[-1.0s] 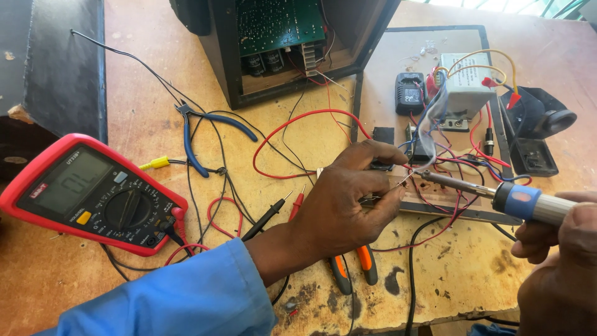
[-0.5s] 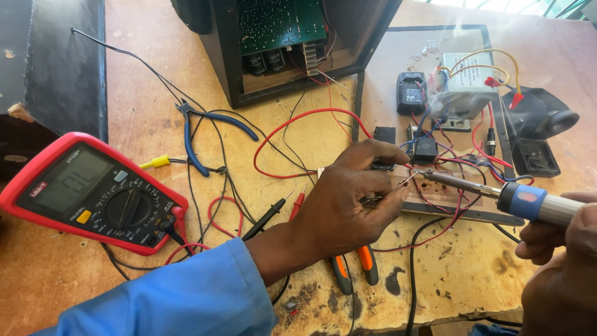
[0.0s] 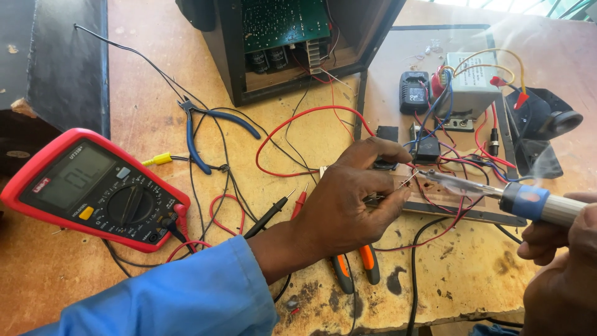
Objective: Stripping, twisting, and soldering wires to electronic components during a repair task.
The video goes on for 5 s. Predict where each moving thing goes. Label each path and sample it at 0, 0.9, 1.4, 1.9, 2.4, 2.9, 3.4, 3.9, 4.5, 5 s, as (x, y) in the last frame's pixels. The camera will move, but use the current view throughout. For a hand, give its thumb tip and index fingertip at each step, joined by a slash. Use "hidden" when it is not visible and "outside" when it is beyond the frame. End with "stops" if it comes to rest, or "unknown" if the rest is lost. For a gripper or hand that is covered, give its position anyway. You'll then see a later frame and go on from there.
blue and grey soldering iron: (525, 202) (535, 178) (530, 176) (527, 175) (532, 179) (532, 179) (529, 176) (530, 176) (537, 183) (529, 194)
left hand: (408, 193)/(397, 208) (408, 194)/(389, 214) stops
right hand: (594, 213)/(563, 201) outside/(565, 175) (589, 171)/(548, 198) (589, 169)/(547, 188) (596, 175)/(552, 180) (595, 174)/(553, 182) (592, 172)/(546, 179) (588, 169)/(545, 182) outside/(565, 184) outside/(559, 197)

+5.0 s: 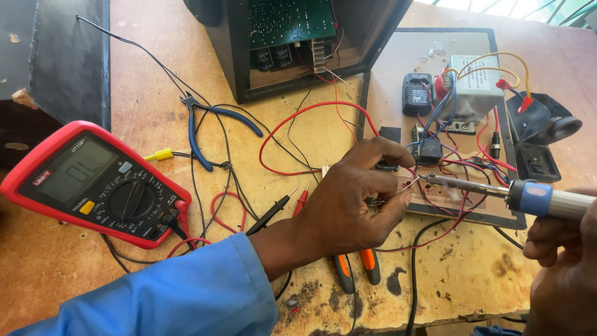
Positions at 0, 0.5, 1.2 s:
left hand: (410, 194)/(391, 213) (407, 194)/(386, 214) (423, 196)/(401, 214)

